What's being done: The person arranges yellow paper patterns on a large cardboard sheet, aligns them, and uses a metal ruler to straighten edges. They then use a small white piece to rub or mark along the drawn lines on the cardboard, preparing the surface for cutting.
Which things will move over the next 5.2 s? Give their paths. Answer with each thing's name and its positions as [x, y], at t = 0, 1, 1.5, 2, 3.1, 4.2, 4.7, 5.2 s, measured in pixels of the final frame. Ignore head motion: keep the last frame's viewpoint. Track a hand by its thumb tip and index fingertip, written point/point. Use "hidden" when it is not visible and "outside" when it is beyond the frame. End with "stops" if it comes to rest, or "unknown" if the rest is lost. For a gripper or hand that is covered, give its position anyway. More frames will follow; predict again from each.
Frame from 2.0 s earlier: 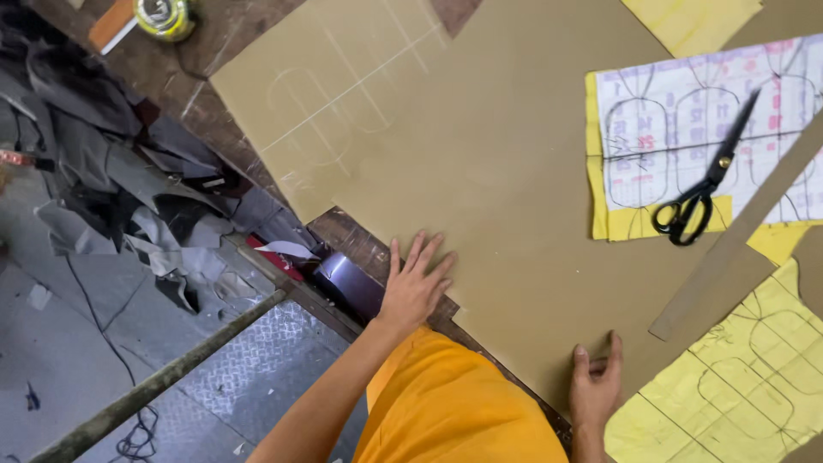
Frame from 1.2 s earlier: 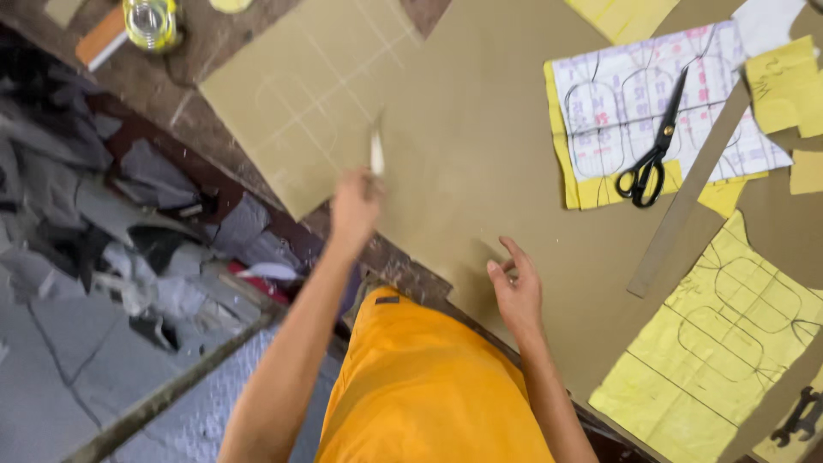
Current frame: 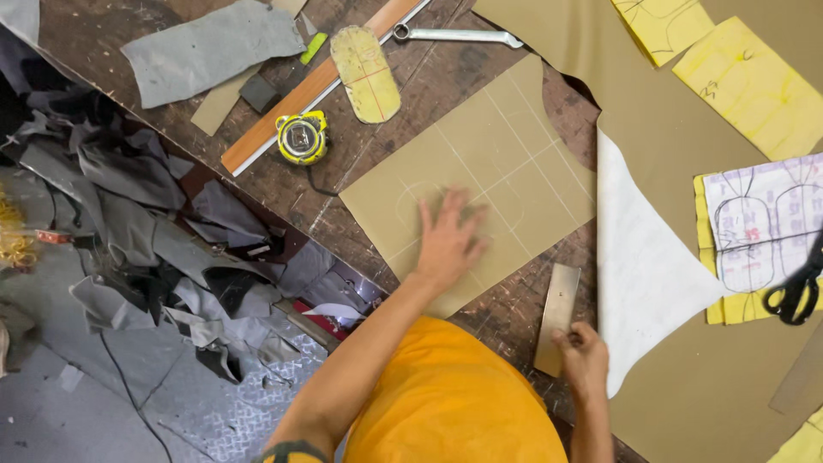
tan panel with chalk grid: [469, 180] [444, 165] [460, 219] [505, 197] outside stops
short metal ruler: [557, 319] [693, 296] stops
left hand: [484, 245]/[482, 210] [355, 194]/[340, 169] [379, 197]/[375, 154] [469, 108]/[483, 83] outside unknown
right hand: [555, 334]/[564, 337] [549, 165]/[571, 134] [559, 262]/[566, 263] [633, 227]/[645, 212] [625, 154]/[643, 136] [561, 206]/[576, 197] [652, 460]/[677, 453] outside

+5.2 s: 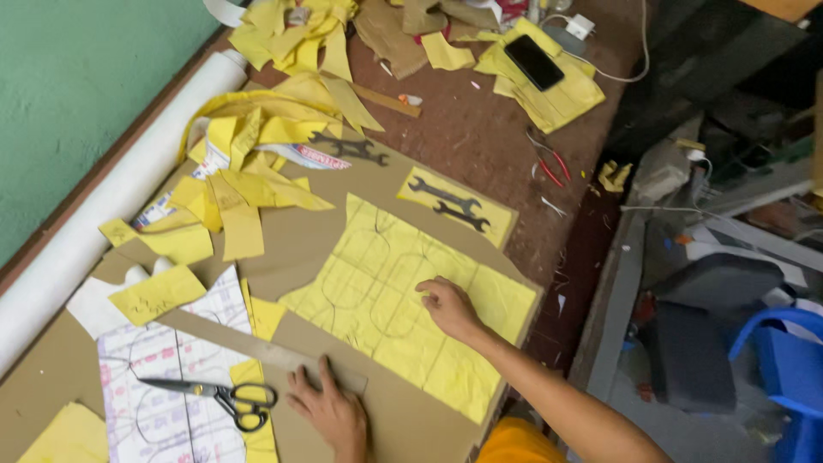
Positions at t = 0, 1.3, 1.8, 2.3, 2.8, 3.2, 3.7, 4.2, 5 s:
long tan strip: [257, 349] [257, 349] [257, 349] [257, 349] [257, 349] [257, 349] [281, 259] [387, 276] [424, 280]
small yellow labelled paper: [157, 293] [157, 293] [157, 293] [194, 225] [212, 151] [243, 147] stops
white calendar paper pattern: [180, 386] [180, 386] [196, 360] [236, 332] stops
left hand: [335, 385]/[321, 355] [367, 318]/[348, 306] [358, 317]/[338, 304] [365, 315]/[343, 302] [364, 319]/[341, 306] [377, 329]/[358, 306] [379, 308]/[366, 295] [429, 348]/[416, 334] [487, 372]/[454, 359]

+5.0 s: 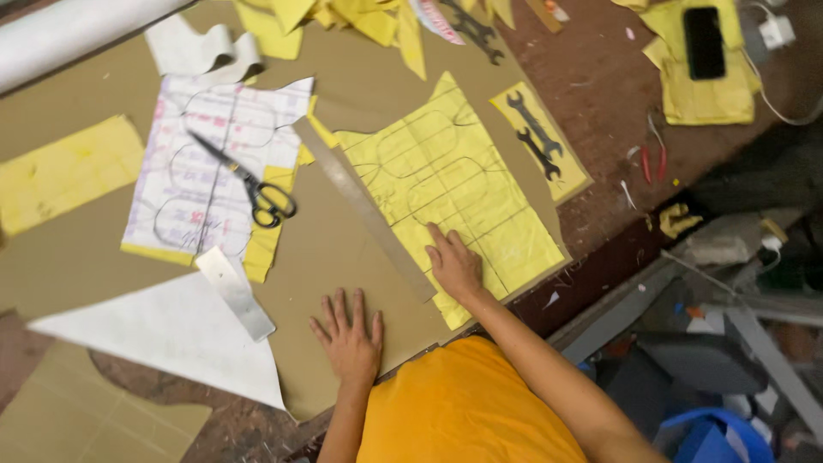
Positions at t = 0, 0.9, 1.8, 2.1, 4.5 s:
left hand: [378, 312]/[357, 287] [341, 312]/[325, 291] [311, 325]/[288, 310] [269, 341]/[239, 332] outside
right hand: [429, 247]/[432, 222] [411, 246]/[425, 207] [449, 214]/[453, 193] [475, 218]/[477, 198] [473, 124]/[473, 97]

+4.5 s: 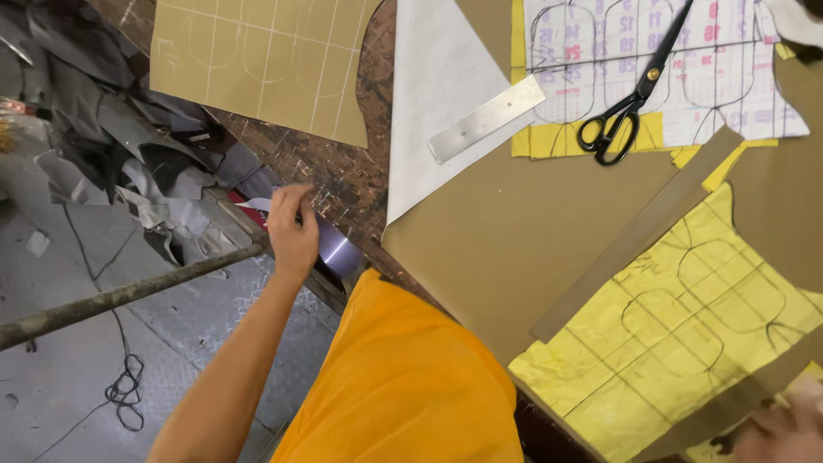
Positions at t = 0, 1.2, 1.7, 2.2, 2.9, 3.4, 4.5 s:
small white triangular template: hidden [342, 147] [347, 133] [356, 118] [351, 113] [350, 111] [349, 102]
left hand: [305, 200]/[309, 186] [338, 138]/[350, 132] [336, 132]/[337, 130] [337, 121]/[349, 98] [333, 119]/[349, 100] [333, 116]/[348, 96] [331, 117]/[351, 104]
right hand: [809, 400]/outside [358, 150]/[364, 133] [349, 143]/[362, 133] [366, 126]/[373, 120] [359, 124]/[365, 116] [359, 128]/[366, 105] [359, 123]/[363, 104]

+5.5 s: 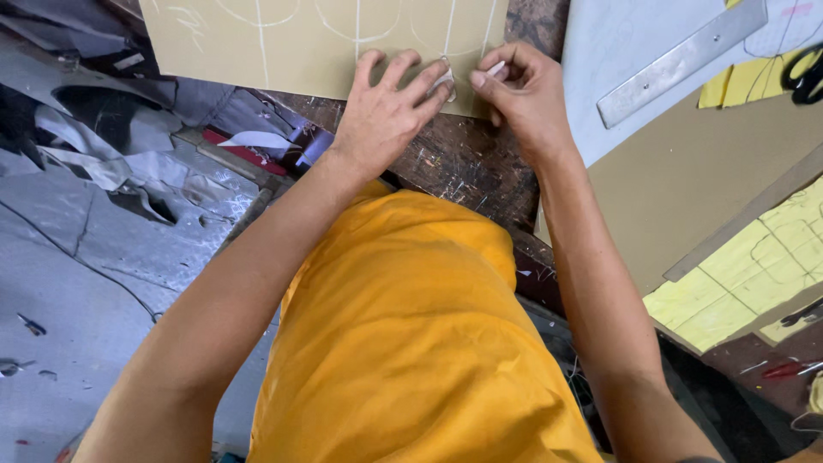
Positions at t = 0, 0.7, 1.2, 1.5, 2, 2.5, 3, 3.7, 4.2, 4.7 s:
small white triangular template: [444, 81] [445, 78] [444, 72] [444, 79] [445, 76] [444, 77] [442, 71] [451, 67] stops
white chalk stick: [494, 69] [453, 66] [446, 57] [452, 82] [458, 97] [458, 86] [451, 71] [459, 77] [460, 96] [497, 89]
right hand: [474, 74]/[482, 71] [461, 73]/[461, 61] [457, 68]/[456, 60] [465, 91]/[464, 87] [465, 106]/[467, 99] [469, 91]/[471, 87] [457, 71]/[459, 66] [467, 80]/[470, 80] [468, 103]/[470, 102] [501, 98]/[503, 96]

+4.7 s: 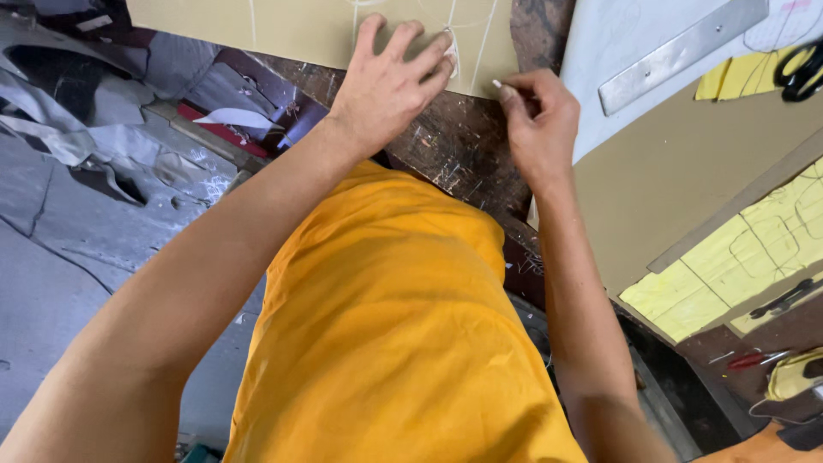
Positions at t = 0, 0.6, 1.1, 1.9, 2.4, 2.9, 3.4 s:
small white triangular template: [450, 54] [450, 65] [454, 60] [454, 61] [451, 68] [447, 69] [461, 41]
white chalk stick: [498, 85] [460, 111] [466, 76] [463, 77] [457, 90] [472, 73] [488, 55]
left hand: [426, 95]/[438, 65] [422, 91]/[445, 60] [422, 96]/[444, 67] [427, 96]/[446, 65] [426, 97]/[448, 68] [423, 91]/[451, 60] [438, 90]/[455, 53]
right hand: [502, 95]/[504, 93] [470, 116]/[472, 109] [470, 85]/[476, 79] [473, 89]/[476, 82] [469, 98]/[474, 91] [493, 96]/[482, 73] [466, 77]/[472, 55]

